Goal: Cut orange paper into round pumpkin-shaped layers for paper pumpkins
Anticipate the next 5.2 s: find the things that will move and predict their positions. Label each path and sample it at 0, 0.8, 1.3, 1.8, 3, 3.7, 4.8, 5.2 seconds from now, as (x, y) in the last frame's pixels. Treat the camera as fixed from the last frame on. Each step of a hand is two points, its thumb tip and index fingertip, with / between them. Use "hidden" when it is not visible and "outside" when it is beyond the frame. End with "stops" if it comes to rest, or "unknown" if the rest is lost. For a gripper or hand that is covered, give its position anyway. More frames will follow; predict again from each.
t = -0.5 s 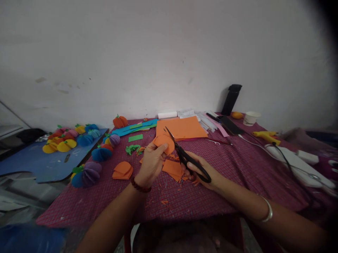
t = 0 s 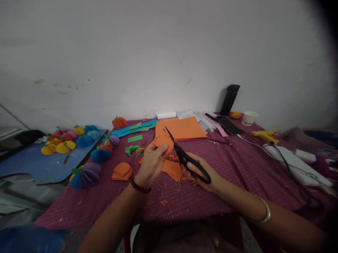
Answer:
black-handled scissors: (183, 155) (182, 156) (181, 156) (182, 156) (210, 163) (210, 163) (211, 163) (229, 144)
stack of rounded orange paper cutouts: (164, 145) (164, 146) (164, 146) (161, 146) (173, 154) (175, 151) (163, 148) (162, 149)
left hand: (170, 145)/(166, 142) (170, 150)/(168, 145) (169, 149)/(168, 144) (166, 151)/(164, 146) (177, 158)/(177, 150) (173, 149)/(170, 150) (165, 145)/(161, 146) (163, 144)/(159, 148)
right hand: (187, 165)/(180, 161) (187, 166)/(180, 160) (188, 166)/(181, 163) (188, 167)/(179, 159) (198, 155)/(194, 150) (179, 153)/(182, 154) (222, 169)/(214, 161) (235, 149)/(232, 143)

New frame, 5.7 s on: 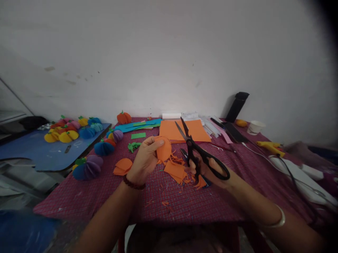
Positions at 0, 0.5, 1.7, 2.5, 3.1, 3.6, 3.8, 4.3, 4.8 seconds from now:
black-handled scissors: (193, 150) (187, 158) (185, 159) (186, 160) (189, 162) (193, 165) (192, 165) (194, 168) (197, 170)
stack of rounded orange paper cutouts: (163, 148) (168, 152) (168, 151) (168, 152) (166, 153) (169, 157) (171, 160) (172, 162) (172, 167)
left hand: (165, 141)/(161, 142) (171, 146)/(168, 144) (171, 145)/(166, 146) (172, 146)/(167, 146) (172, 148)/(164, 150) (176, 153)/(171, 153) (179, 156)/(173, 156) (179, 159)/(174, 158) (180, 165)/(179, 163)
right hand: (210, 161)/(192, 155) (200, 174)/(179, 155) (193, 172)/(180, 156) (193, 172)/(182, 158) (196, 175)/(184, 162) (200, 180)/(183, 160) (199, 180)/(184, 161) (201, 183)/(186, 164) (203, 185)/(190, 169)

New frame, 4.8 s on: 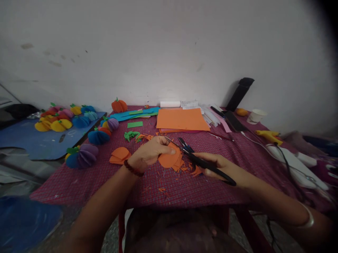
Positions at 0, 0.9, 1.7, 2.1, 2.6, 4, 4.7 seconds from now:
black-handled scissors: (195, 159) (200, 150) (214, 143) (209, 150) (212, 152) stops
stack of rounded orange paper cutouts: (169, 155) (171, 156) (170, 149) (166, 147) (169, 142) (127, 130) (124, 135)
stack of orange paper squares: (177, 164) (177, 164) (177, 164) (177, 164) (177, 164) (169, 155) (174, 156)
left hand: (177, 153)/(177, 151) (180, 153)/(173, 152) (178, 143)/(171, 145) (174, 136)/(168, 141) (158, 128)/(170, 133) (128, 123)/(125, 117) (127, 127)/(131, 126)
right hand: (200, 173)/(187, 157) (205, 163)/(195, 148) (218, 151)/(209, 138) (209, 147)/(204, 141) (170, 143)/(170, 144) (174, 160)/(167, 156) (173, 150)/(176, 152)

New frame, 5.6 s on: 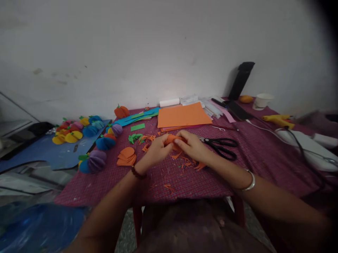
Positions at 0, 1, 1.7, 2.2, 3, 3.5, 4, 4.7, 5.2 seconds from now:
stack of orange paper squares: (172, 141) (168, 152) (167, 148) (167, 142) (170, 141) (172, 141) (172, 142) (170, 145) (171, 145)
left hand: (173, 144)/(175, 145) (165, 161)/(171, 151) (164, 142)/(163, 145) (170, 145)/(165, 152) (175, 156)/(169, 156) (129, 156)/(132, 152) (125, 158)/(130, 151) (128, 159)/(131, 149) (128, 156)/(133, 152)
right hand: (177, 139)/(178, 142) (173, 157)/(170, 152) (171, 152)/(174, 152) (172, 147)/(174, 148) (171, 152)/(169, 150) (170, 149)/(171, 148) (171, 150)/(171, 150) (169, 152)/(173, 155) (169, 152)/(172, 153)

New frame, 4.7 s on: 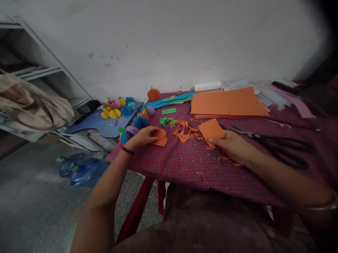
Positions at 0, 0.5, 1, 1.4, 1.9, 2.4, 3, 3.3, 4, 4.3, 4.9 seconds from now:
stack of orange paper squares: (212, 131) (212, 132) (211, 133) (213, 131) (217, 127) (240, 109) (219, 124) (214, 127) (200, 141) stops
single rounded orange paper template: hidden hidden hidden hidden (204, 135) (210, 124) (209, 122) (209, 124) (198, 142) (200, 139) (201, 141)
left hand: (158, 139)/(161, 130) (158, 136)/(163, 133) (155, 135)/(155, 139) (159, 126)/(160, 128) (196, 137)/(200, 136) (211, 125)/(203, 127) (208, 127)/(204, 131) (208, 127)/(204, 130) (199, 145)/(197, 141) (196, 140)/(190, 141) (195, 142)/(194, 141)
right hand: (206, 140)/(210, 144) (206, 140)/(208, 142) (205, 140)/(206, 141) (207, 139)/(208, 139) (213, 138)/(210, 134) (229, 120)/(228, 119) (214, 132)/(212, 125) (223, 124)/(220, 124) (206, 146)/(208, 148) (208, 141)/(208, 141) (208, 142)/(210, 143)

